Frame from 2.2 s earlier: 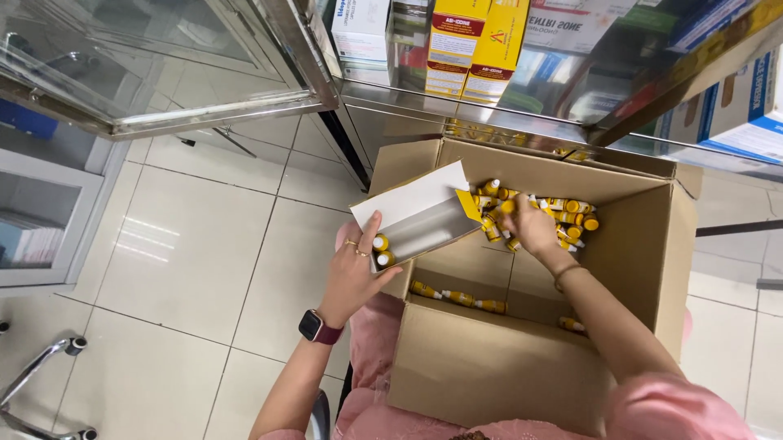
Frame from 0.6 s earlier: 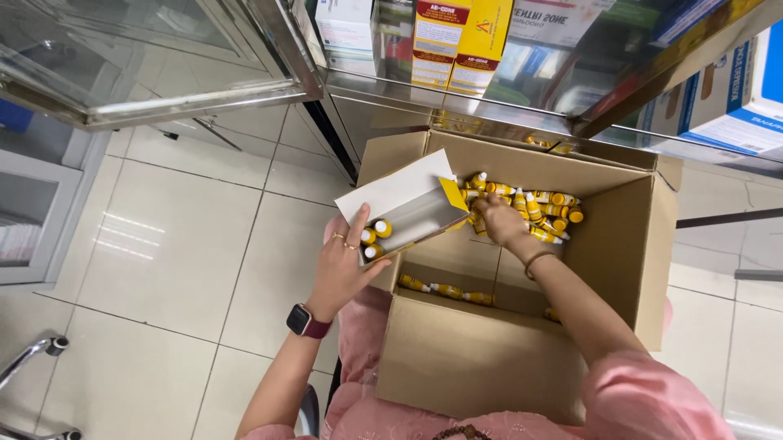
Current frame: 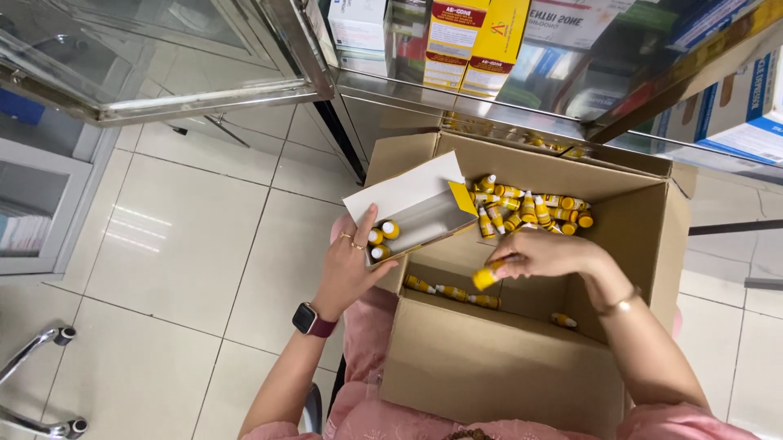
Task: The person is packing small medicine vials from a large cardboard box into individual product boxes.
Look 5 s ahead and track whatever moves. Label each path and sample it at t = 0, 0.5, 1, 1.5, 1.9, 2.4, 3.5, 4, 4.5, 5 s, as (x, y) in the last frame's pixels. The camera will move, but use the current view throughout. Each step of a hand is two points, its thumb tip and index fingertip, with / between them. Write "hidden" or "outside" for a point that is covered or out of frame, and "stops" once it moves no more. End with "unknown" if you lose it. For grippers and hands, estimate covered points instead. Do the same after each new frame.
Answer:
yellow vial with white cap: (488, 275) (404, 242) (397, 246) stops
yellow vial with white cap: hidden hidden hidden hidden (487, 244) (408, 237) (409, 221) stops
yellow vial with white cap: hidden hidden hidden hidden hidden hidden hidden (460, 272) (415, 237) (414, 237)
right hand: (495, 273)/(488, 266) (409, 242)/(420, 236) (470, 271)/(462, 270) (491, 211)/(487, 198) (491, 250)/(486, 234) (432, 229)/(417, 218) (472, 229)/(485, 224) (471, 277)/(459, 265) (425, 235)/(431, 232) (497, 207)/(496, 219)

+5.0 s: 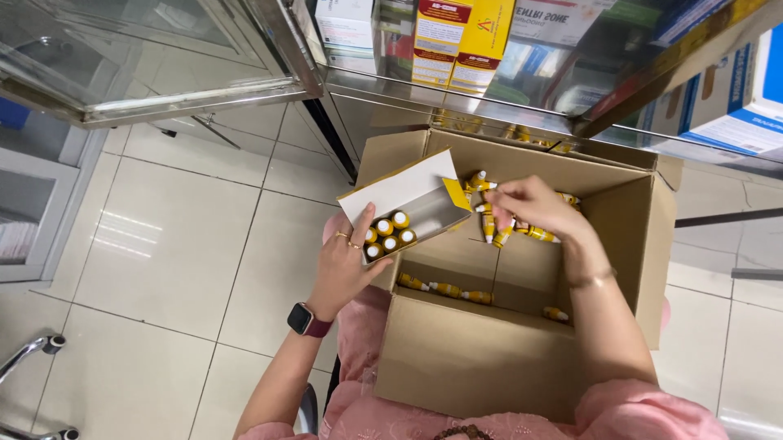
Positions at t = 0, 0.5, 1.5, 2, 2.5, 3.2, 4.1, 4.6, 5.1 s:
yellow vial with white cap: hidden hidden hidden hidden (499, 231) (415, 229) stops
right hand: (488, 204)/(488, 216) (486, 227)/(492, 223) (435, 225)/(424, 220) (509, 180)/(513, 189) (497, 245)/(515, 235) (440, 230)/(424, 217) (464, 201)/(462, 191) (458, 206)/(465, 214) (487, 177)/(478, 173)

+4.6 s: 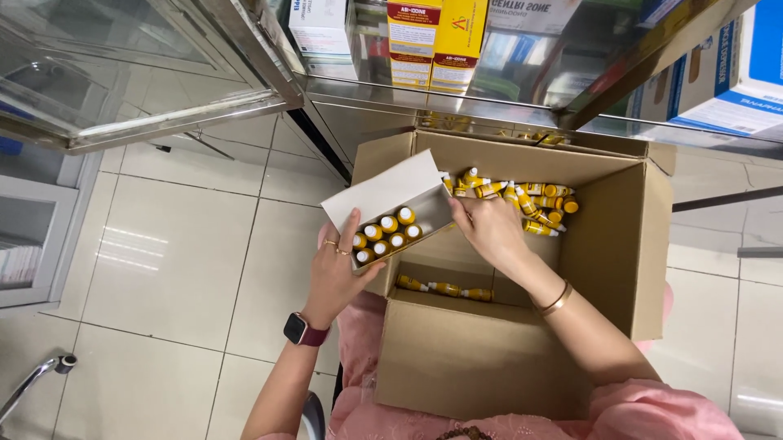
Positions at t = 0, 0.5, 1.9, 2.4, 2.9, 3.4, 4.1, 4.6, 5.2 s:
yellow vial with white cap: hidden hidden hidden hidden (527, 224) (457, 221) (429, 222) stops
right hand: (449, 204)/(457, 212) (480, 173)/(471, 169) (424, 206)/(422, 197) (529, 180)/(536, 178) (524, 235)/(529, 226) (469, 236)/(445, 208) (456, 193)/(460, 190) (556, 217)/(557, 204) (540, 191)/(551, 183)

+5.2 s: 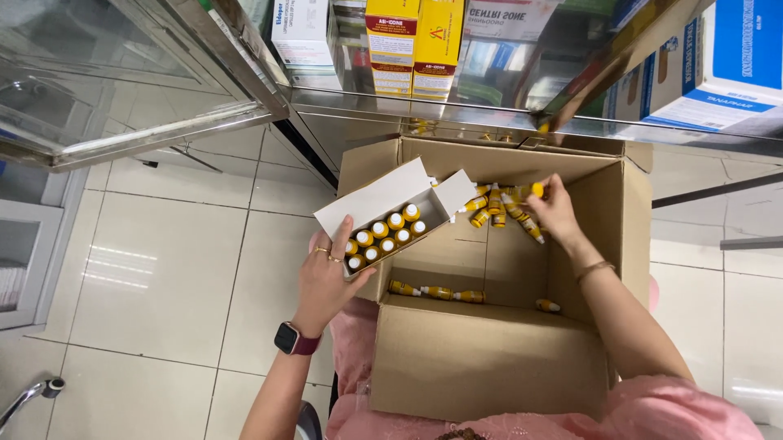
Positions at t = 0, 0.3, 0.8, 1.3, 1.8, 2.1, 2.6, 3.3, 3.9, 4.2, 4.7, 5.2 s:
yellow vial with white cap: (527, 192) (481, 178) (458, 199) (438, 219) (436, 220) (434, 219) (434, 220) hidden hidden hidden hidden hidden
yellow vial with white cap: hidden hidden hidden hidden hidden (507, 162) (427, 205) hidden hidden hidden hidden hidden
left hand: (374, 271)/(346, 217) (373, 269)/(346, 216) (373, 270)/(348, 217) (373, 270)/(349, 217) (373, 270)/(347, 217) (371, 269)/(346, 215) (372, 269)/(350, 216) (350, 274)/(331, 210) (348, 244)/(324, 203) (349, 262)/(350, 233) (358, 253)/(352, 236) (360, 258)/(355, 241)
right hand: (526, 194)/(536, 186) (498, 178)/(484, 167) (447, 220)/(445, 221) (488, 161)/(484, 161) (478, 187)/(478, 184) (518, 166)/(514, 152) (429, 208)/(428, 196) (437, 198)/(426, 186) (428, 205)/(419, 189) (428, 207)/(418, 197) (442, 225)/(417, 192) (429, 235)/(415, 193)

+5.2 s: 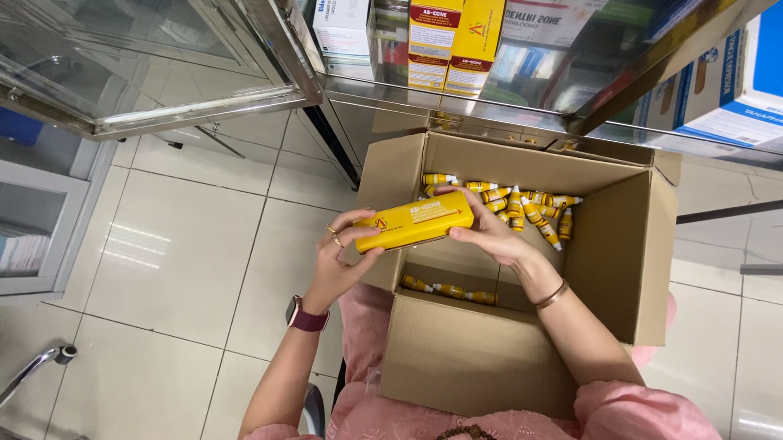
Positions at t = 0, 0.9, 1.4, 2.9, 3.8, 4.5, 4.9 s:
yellow product box: (414, 222) (444, 206) outside (496, 26) stops
yellow product box: hidden hidden hidden (555, 171) (397, 208) stops
left hand: (381, 250)/(378, 232) (428, 262)/(414, 230) (430, 256)/(428, 232) (413, 271)/(367, 209) (380, 253)/(358, 203) (334, 220)/(332, 205) (379, 260)/(352, 196)
right hand: (452, 232)/(440, 190) (438, 242)/(447, 212) (551, 15)/outside (428, 246)/(429, 206) (428, 246)/(424, 181) (426, 244)/(427, 179) (431, 243)/(429, 184)

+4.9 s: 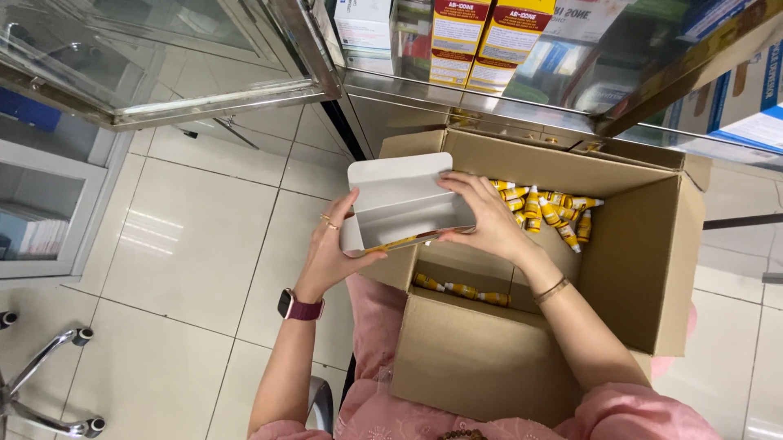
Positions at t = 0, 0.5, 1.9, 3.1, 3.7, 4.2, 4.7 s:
yellow vial with white cap: hidden hidden hidden (452, 260) (453, 215) (460, 216) (463, 218)
right hand: (440, 242)/(440, 182) (460, 214)/(457, 199) (449, 202)/(455, 189) (460, 253)/(457, 249) (469, 221)/(458, 215) (476, 233)/(476, 225) (449, 216)/(449, 214)

